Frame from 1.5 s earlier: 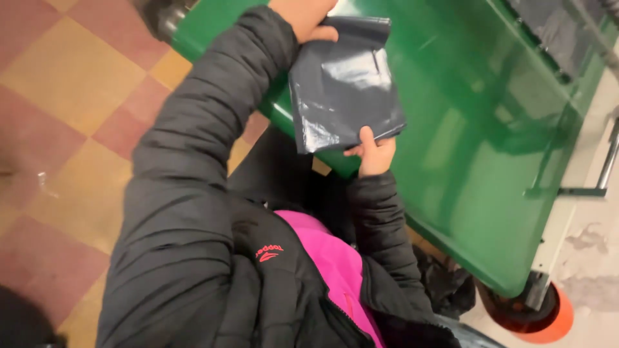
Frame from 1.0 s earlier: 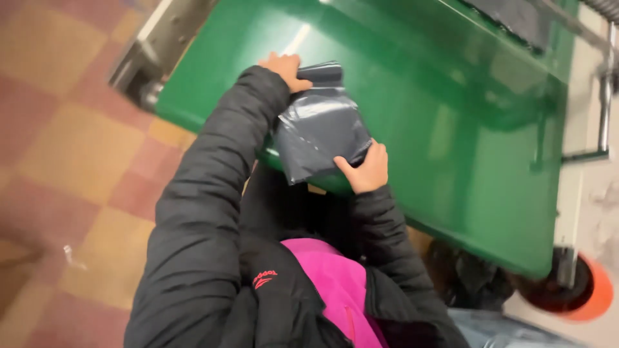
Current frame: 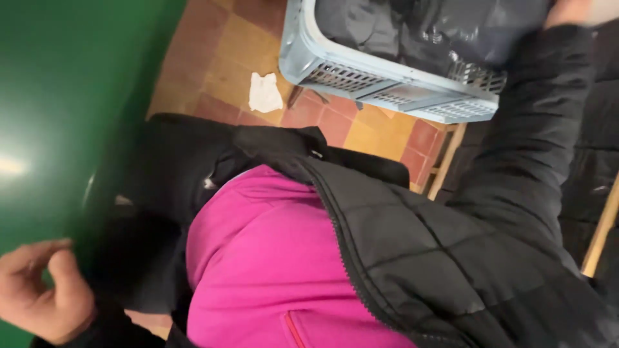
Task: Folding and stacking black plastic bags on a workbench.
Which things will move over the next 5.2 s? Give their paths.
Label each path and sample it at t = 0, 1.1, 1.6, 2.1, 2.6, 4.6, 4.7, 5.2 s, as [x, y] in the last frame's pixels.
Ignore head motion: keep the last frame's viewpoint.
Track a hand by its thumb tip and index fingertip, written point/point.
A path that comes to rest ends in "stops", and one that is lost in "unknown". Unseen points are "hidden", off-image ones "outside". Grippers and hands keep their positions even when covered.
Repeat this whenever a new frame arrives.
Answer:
left hand: [64, 262]/[52, 258] [93, 312]/[97, 289] outside/[108, 326] outside outside outside outside outside
right hand: [509, 9]/outside [239, 45]/[222, 55] outside [125, 243]/[95, 257] outside unknown

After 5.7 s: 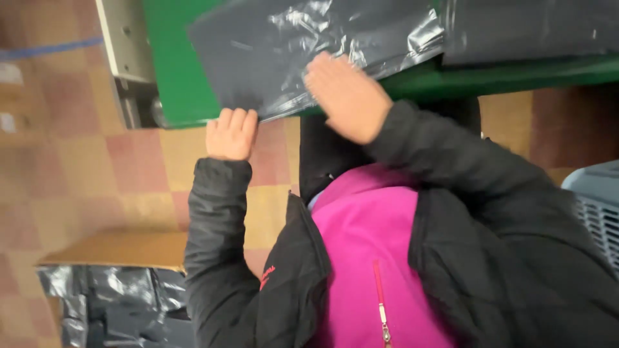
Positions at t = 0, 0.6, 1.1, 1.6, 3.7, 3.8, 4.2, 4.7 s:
black plastic bag: [309, 48] [301, 31] [257, 75] [265, 52] stops
black plastic bag: [532, 24] [532, 24] [532, 24] outside outside outside outside outside
left hand: [258, 127]/[253, 113] [227, 21]/[271, 52] [228, 69]/[203, 51] [405, 84]/[406, 77] outside outside outside [451, 68]/[448, 63]
right hand: [335, 119]/[315, 75] [359, 75]/[345, 82] outside outside unknown

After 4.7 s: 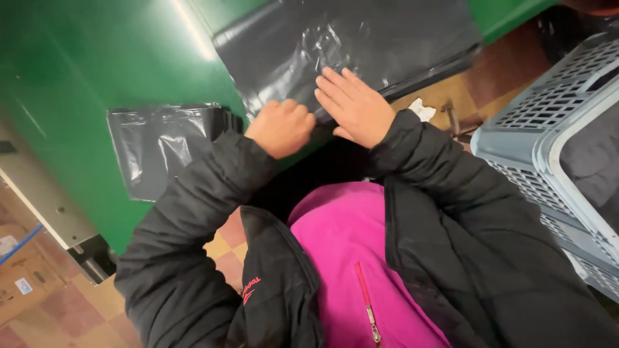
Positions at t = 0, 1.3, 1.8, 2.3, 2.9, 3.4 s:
black plastic bag: [166, 147] [166, 147] [192, 129] [220, 110] [477, 151] hidden
black plastic bag: [343, 48] [462, 63] [209, 98] [194, 138] [489, 150] hidden
left hand: [308, 132]/[302, 129] [322, 122]/[309, 109] unknown
right hand: [343, 136]/[323, 94] [425, 47]/[423, 35] [217, 94]/[214, 74] [206, 135]/[186, 82] [437, 129]/[441, 107] unknown

